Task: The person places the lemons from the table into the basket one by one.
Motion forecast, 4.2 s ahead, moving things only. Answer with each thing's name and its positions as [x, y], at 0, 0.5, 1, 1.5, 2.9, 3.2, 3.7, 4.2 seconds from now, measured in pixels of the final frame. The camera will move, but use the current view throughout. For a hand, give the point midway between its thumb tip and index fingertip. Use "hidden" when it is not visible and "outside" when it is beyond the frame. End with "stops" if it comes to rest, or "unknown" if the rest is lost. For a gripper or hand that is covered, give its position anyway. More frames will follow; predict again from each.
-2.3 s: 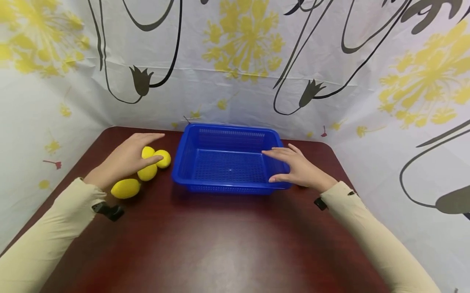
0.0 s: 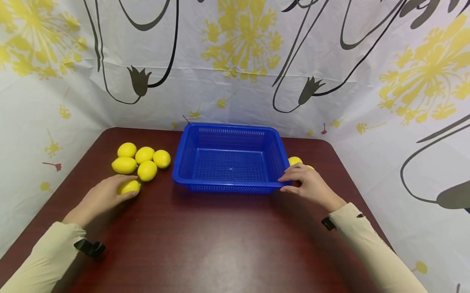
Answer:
yellow lemon: [130, 188] [129, 189] [131, 188] [136, 176] [163, 129] [172, 122] [194, 114] [216, 108]
left hand: [142, 185] [137, 189] [137, 187] [144, 176] [171, 130] [179, 123] [201, 116] [222, 110]

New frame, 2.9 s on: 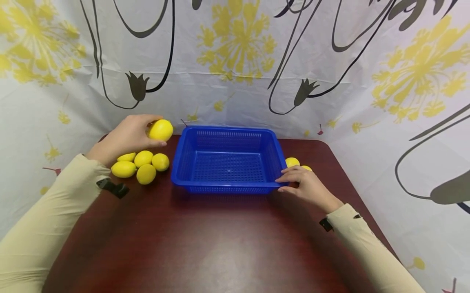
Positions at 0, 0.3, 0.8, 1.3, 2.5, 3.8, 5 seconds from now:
yellow lemon: [161, 131] [169, 124] [190, 116] [211, 110] [243, 111] [260, 129] [262, 144]
left hand: [169, 133] [176, 125] [198, 118] [219, 113] [250, 113] [266, 132] [266, 147]

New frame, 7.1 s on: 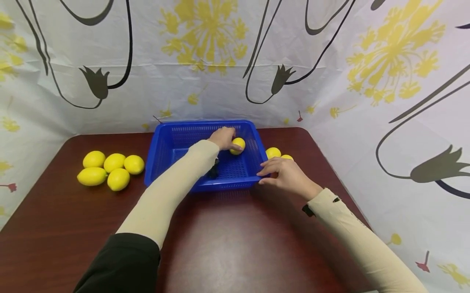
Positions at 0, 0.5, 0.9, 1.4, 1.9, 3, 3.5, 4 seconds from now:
left hand: [242, 144] [235, 132] [227, 128] [216, 132] [200, 133] [161, 124] [141, 132] [131, 144]

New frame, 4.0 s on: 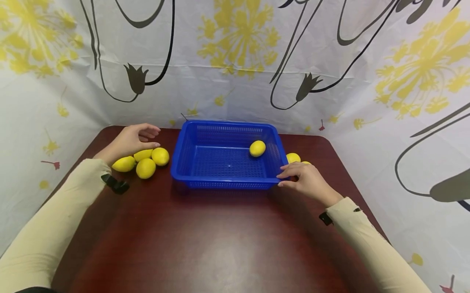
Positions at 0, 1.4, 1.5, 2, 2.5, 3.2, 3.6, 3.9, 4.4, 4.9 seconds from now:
left hand: [163, 138] [149, 162] [149, 163] [150, 167] [152, 170] [156, 173] [157, 175] stops

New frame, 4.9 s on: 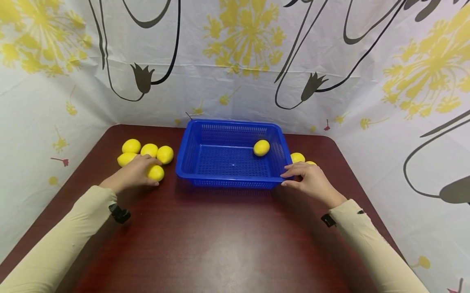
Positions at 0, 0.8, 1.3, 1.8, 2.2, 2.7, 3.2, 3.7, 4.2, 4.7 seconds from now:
yellow lemon: [156, 173] [156, 171] [157, 161] [159, 148] [163, 141] [166, 133] [171, 128] [180, 127] [188, 125] [197, 123]
left hand: [163, 174] [165, 172] [166, 162] [168, 150] [171, 143] [174, 136] [180, 130] [189, 130] [196, 127] [206, 125]

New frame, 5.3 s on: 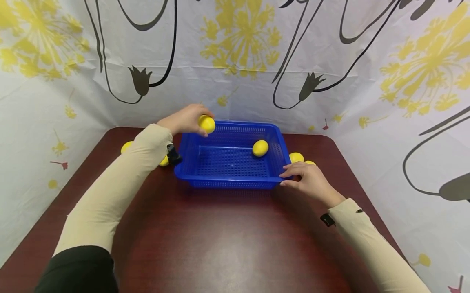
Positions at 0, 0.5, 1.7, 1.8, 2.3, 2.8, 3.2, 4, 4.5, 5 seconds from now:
yellow lemon: [207, 125] [221, 126] [239, 128] [240, 128] [244, 132] [247, 137] [248, 140] [248, 144] [250, 148] [249, 148]
left hand: [215, 128] [229, 129] [246, 130] [247, 131] [252, 134] [255, 140] [255, 143] [255, 147] stops

